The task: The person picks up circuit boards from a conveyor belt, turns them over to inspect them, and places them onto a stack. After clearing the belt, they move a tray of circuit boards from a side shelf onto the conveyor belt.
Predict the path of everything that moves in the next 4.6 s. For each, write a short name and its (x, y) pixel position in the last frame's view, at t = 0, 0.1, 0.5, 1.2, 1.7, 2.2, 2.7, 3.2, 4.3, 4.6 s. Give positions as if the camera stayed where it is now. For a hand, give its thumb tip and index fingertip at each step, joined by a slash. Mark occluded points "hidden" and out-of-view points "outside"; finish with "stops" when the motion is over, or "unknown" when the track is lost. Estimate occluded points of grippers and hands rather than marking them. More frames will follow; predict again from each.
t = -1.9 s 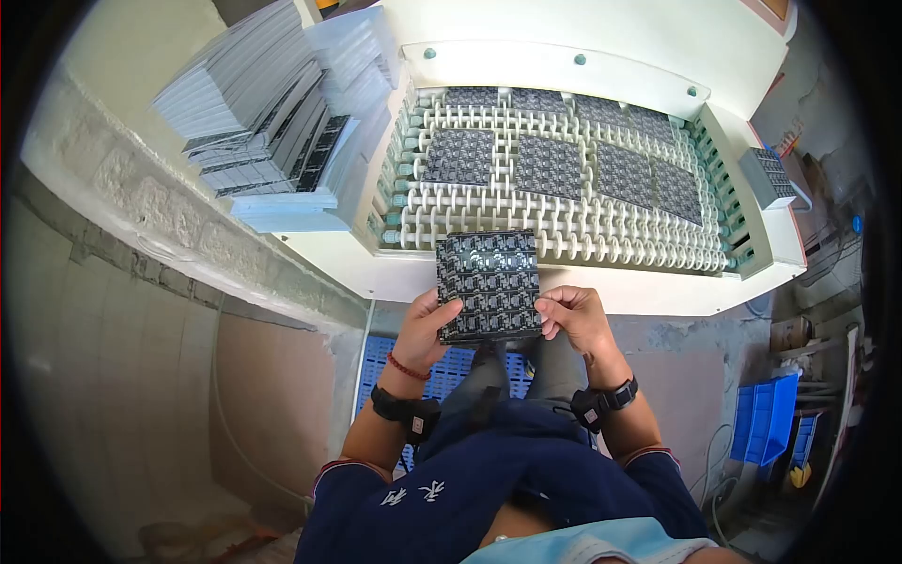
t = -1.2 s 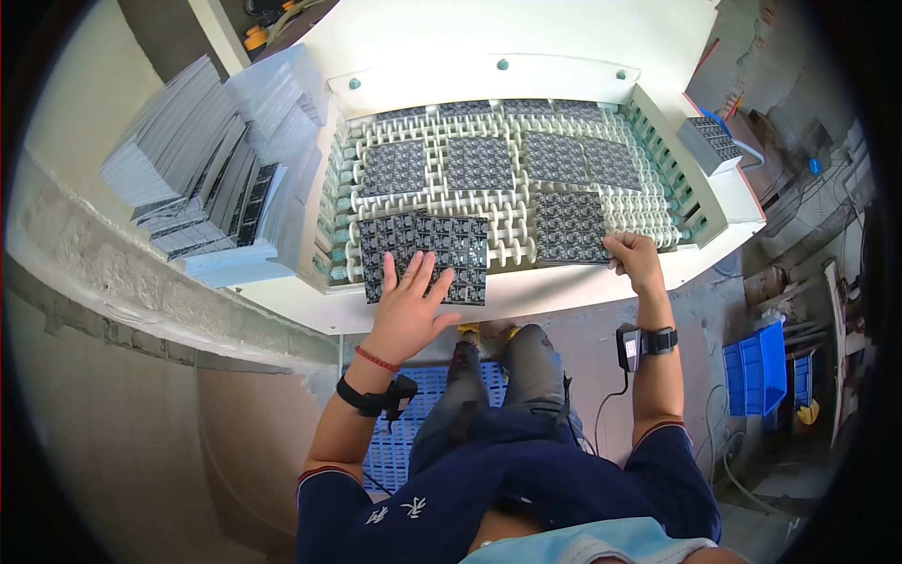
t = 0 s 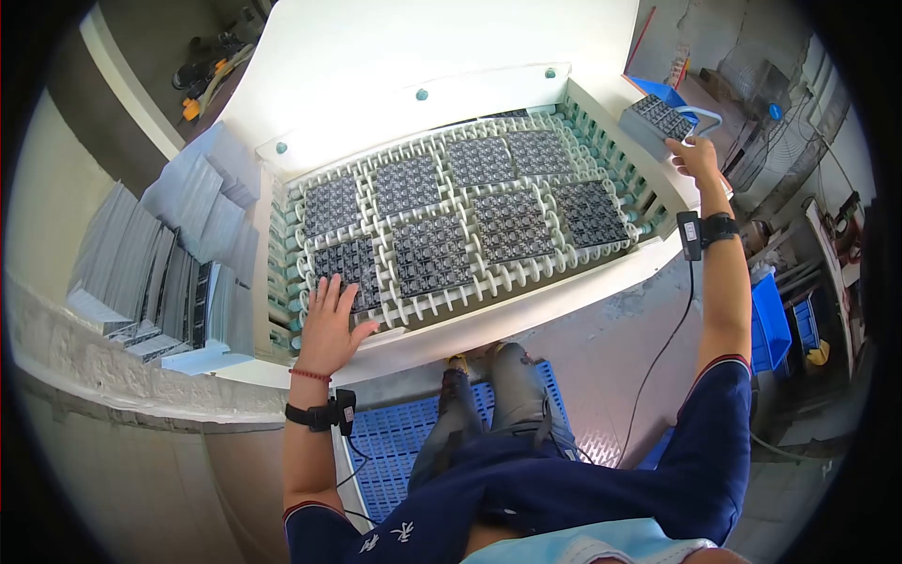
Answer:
stack of black circuit boards: (347, 275) (344, 274) (339, 265) (328, 184) stops
stack of black circuit boards: (661, 117) (663, 118) (666, 118) (497, 290) (378, 383) (392, 380) (356, 394) (340, 409) (360, 391) (389, 371)
black circuit board: hidden hidden hidden hidden hidden hidden (419, 307) (339, 287) (335, 239) (335, 239)
black circuit board: hidden hidden hidden hidden hidden hidden hidden hidden (496, 216) (480, 189)
left hand: (374, 325)/(350, 287) (373, 322)/(348, 286) (367, 318)/(339, 281) (347, 367)/(400, 337) (357, 405)/(374, 374) (375, 405)/(376, 376) (326, 413)/(345, 392) (324, 430)/(326, 408) (346, 416)/(347, 389) (372, 396)/(372, 367)
right hand: (668, 139)/(685, 142) (674, 142)/(682, 145) (679, 135)/(684, 144) (538, 313)/(538, 320) (419, 405)/(417, 406) (441, 402)/(448, 395) (467, 338)/(466, 342) (374, 298)/(377, 304) (527, 227)/(534, 225) (448, 355)/(448, 355)

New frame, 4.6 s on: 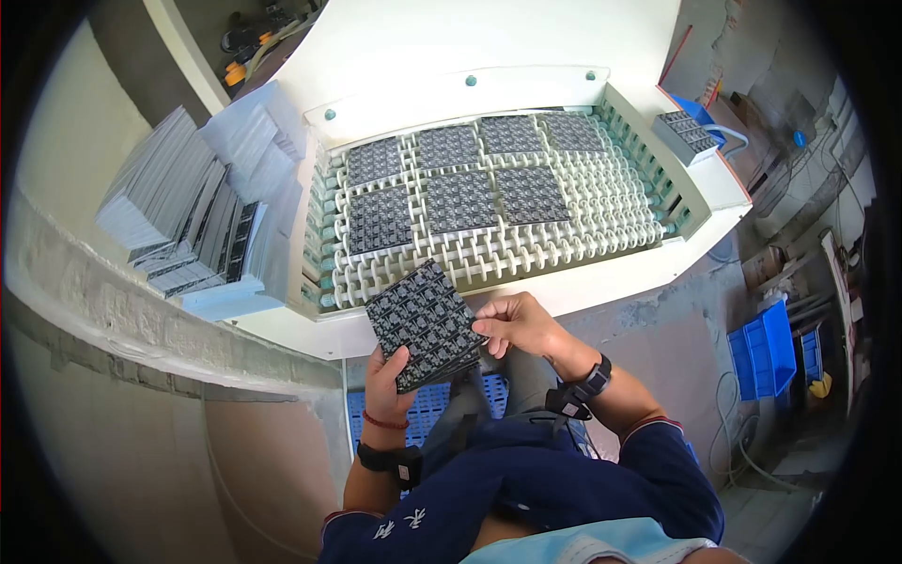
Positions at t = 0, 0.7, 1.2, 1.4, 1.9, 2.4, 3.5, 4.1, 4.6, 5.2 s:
stack of black circuit boards: (426, 324) (409, 344) (428, 350) (402, 358) (368, 367) (386, 342) (388, 351) (410, 356) (417, 356) (394, 364)
black circuit board: hidden hidden hidden (461, 308) (368, 258) (358, 200) stops
black circuit board: hidden hidden hidden hidden hidden (386, 316) (443, 190) stops
black circuit board: hidden hidden hidden hidden hidden hidden (604, 190) (571, 169) stops
left hand: (403, 351)/(406, 323) (380, 368)/(392, 346) (392, 368)/(409, 350) (368, 374)/(386, 349) (342, 396)/(349, 367) (364, 355)/(367, 332) (361, 372)/(370, 345) (388, 377)/(395, 356) (395, 376)/(403, 355) (359, 390)/(376, 363)
right hand: (483, 316)/(481, 318) (550, 245)/(554, 245) (472, 356)/(469, 360) (502, 327)/(501, 333) (415, 265)/(417, 272) (444, 308)/(449, 315) (629, 204)/(631, 207) (450, 367)/(455, 369) (457, 369)/(460, 371) (515, 301)/(516, 309)

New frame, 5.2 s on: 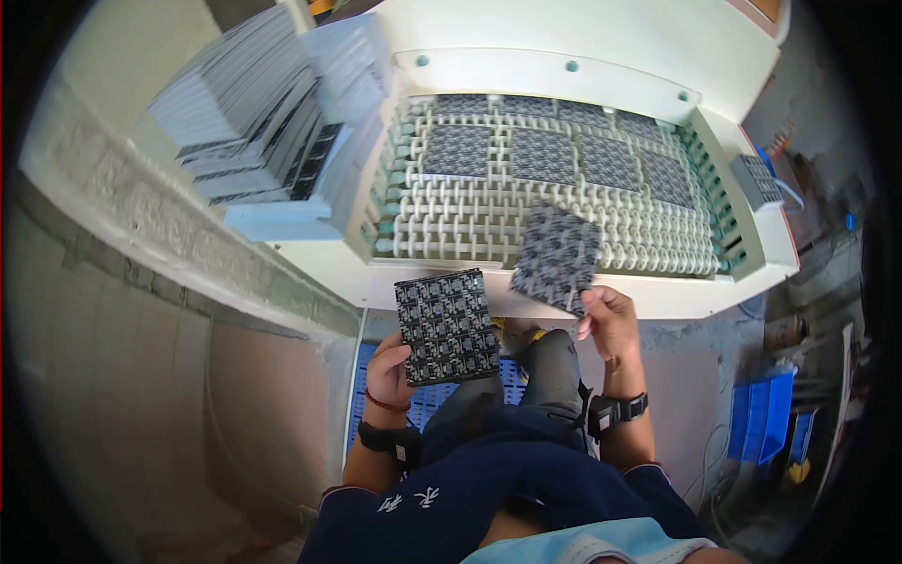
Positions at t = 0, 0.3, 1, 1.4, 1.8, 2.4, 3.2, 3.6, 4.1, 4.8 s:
stack of black circuit boards: (447, 327) (429, 336) (458, 290) (454, 301) (458, 305) (472, 294) (464, 246) (477, 218) (472, 212) (454, 144)
black circuit board: (557, 258) (489, 235) (469, 125) stops
black circuit board: hidden hidden hidden (558, 202) (543, 113) stops
black circuit board: hidden hidden hidden hidden (665, 203) (668, 175) stops
stack of black circuit boards: hidden hidden hidden hidden hidden (767, 180) (775, 197) (762, 187) (765, 184) (603, 255)
left hand: (403, 346)/(426, 322) (391, 355)/(413, 329) (432, 307)/(441, 291) (432, 311)/(441, 293) (433, 314)/(444, 298) (446, 300)/(450, 280) (463, 253)/(444, 226) (482, 270)/(474, 233) (488, 265)/(471, 223) (484, 289)/(518, 276)
right hand: (582, 293)/(579, 301) (522, 259)/(523, 270) (518, 283)/(518, 289) (599, 212)/(599, 221) (689, 211)/(689, 216) (683, 239)/(684, 240) (765, 208)/(765, 222) (773, 199)/(772, 208) (780, 207)/(777, 212) (641, 292)/(639, 290)

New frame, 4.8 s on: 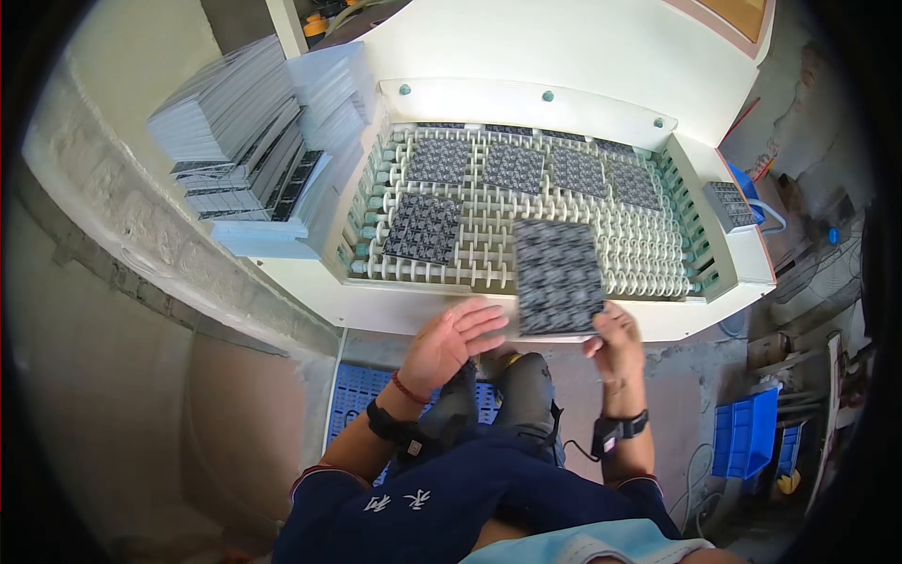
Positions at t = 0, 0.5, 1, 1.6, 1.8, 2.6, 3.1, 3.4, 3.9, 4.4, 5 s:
stack of black circuit boards: (558, 278) (426, 316) (414, 318) (443, 318) (462, 309) (443, 315) (422, 335) (406, 354) (400, 360) (404, 348) (410, 347)
black circuit board: hidden hidden (499, 223) (504, 143) stops
black circuit board: hidden hidden hidden (577, 212) (561, 149) stops
black circuit board: hidden hidden hidden hidden hidden hidden hidden (435, 327) (447, 272) (461, 245) (417, 248)
left hand: (447, 310)/(482, 299) (409, 337)/(423, 314) (386, 338)/(406, 317) (414, 338)/(427, 319) (430, 329)/(442, 311) (411, 348)/(427, 329) (407, 357)/(419, 339) (397, 362)/(414, 346) (368, 378)/(396, 355) (379, 367)/(395, 349) (380, 368)/(395, 350)
right hand: (601, 314)/(600, 312) (480, 341)/(479, 341) (533, 251)/(532, 263) (595, 246)/(600, 247) (515, 323)/(515, 326) (622, 251)/(624, 254) (477, 355)/(481, 360) (498, 344)/(499, 353) (501, 296)/(500, 307) (514, 262)/(509, 269) (465, 262)/(463, 269)

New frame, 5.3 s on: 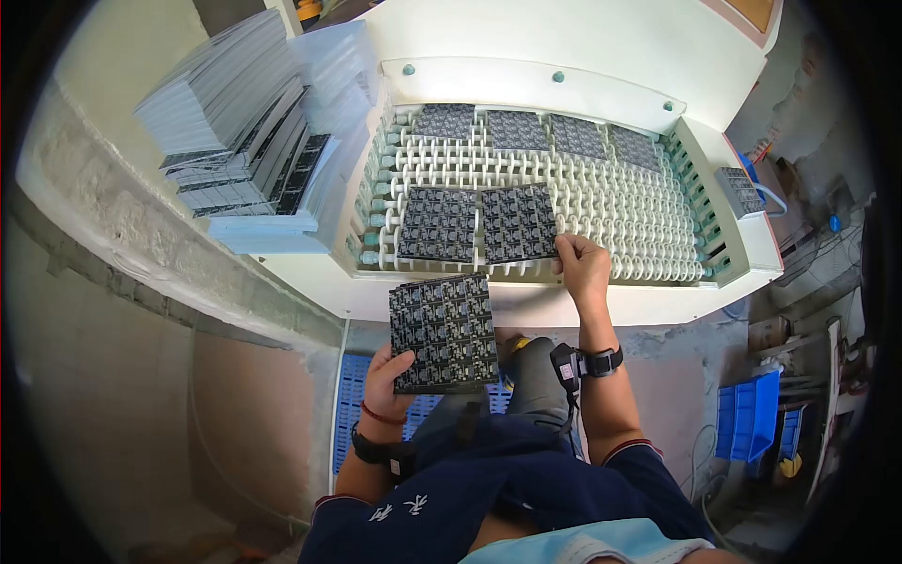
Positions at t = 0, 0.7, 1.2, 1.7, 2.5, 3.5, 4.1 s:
stack of black circuit boards: (443, 333) (480, 317) (484, 324) (492, 333) (491, 337) (419, 338) (421, 318)
black circuit board: (519, 223) (511, 120) stops
black circuit board: hidden (598, 216) (581, 137) stops
black circuit board: hidden hidden (663, 220) (638, 145) stops
black circuit board: hidden hidden hidden hidden hidden (454, 244) (451, 165)
left hand: (410, 354)/(423, 335) (453, 330)/(461, 309) (448, 337)/(460, 318) (450, 352)/(467, 334) (453, 355)/(469, 340) (390, 355)/(404, 333) (412, 326)/(421, 310)
right hand: (558, 240)/(559, 242) (628, 236)/(623, 247) (695, 235)/(695, 247) (526, 351)/(522, 355) unknown

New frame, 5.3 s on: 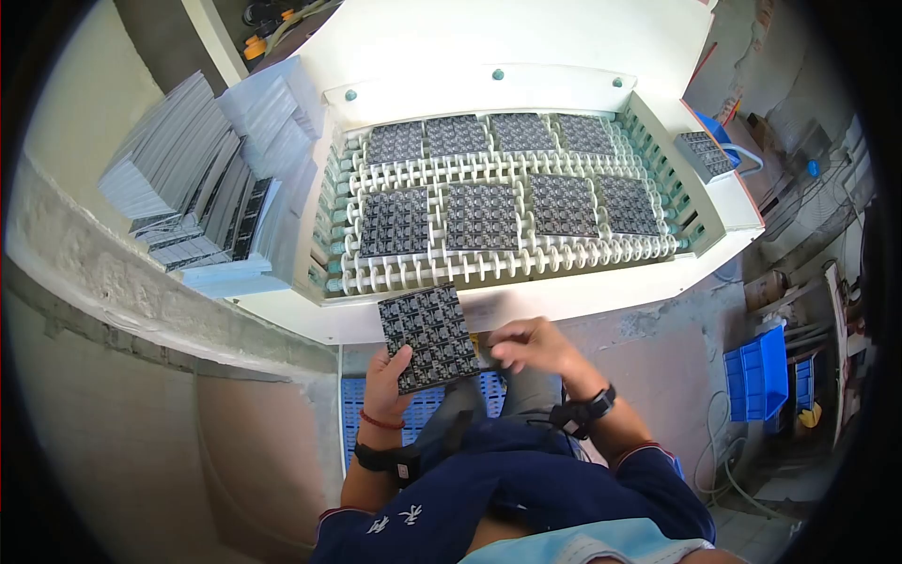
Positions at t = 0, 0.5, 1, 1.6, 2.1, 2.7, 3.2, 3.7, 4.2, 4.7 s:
stack of black circuit boards: (428, 338) (426, 313) (385, 300) (416, 269) (419, 233) stops
black circuit board: hidden hidden (466, 289) (522, 228) stops
stack of black circuit boards: (708, 152) (708, 152) (708, 152) (708, 152) (707, 153) (709, 155) (711, 157) (715, 161) (546, 278) (463, 330)
left hand: (407, 348)/(418, 332) (401, 352)/(425, 350) (363, 331)/(381, 332) (352, 311)/(382, 310) (349, 332)/(380, 330) (378, 336)/(404, 336) (389, 344)/(414, 345) (397, 350)/(420, 348) (458, 317)/(494, 309) (441, 348)/(450, 327)
right hand: (500, 343)/(498, 341) (481, 334)/(479, 341) (529, 302)/(528, 307) (603, 268)/(594, 275) (707, 177)/(726, 187) (723, 173)/(724, 183) (732, 175)/(731, 178) (738, 184)/(737, 186) (594, 306)/(593, 312) (514, 341)/(514, 342)

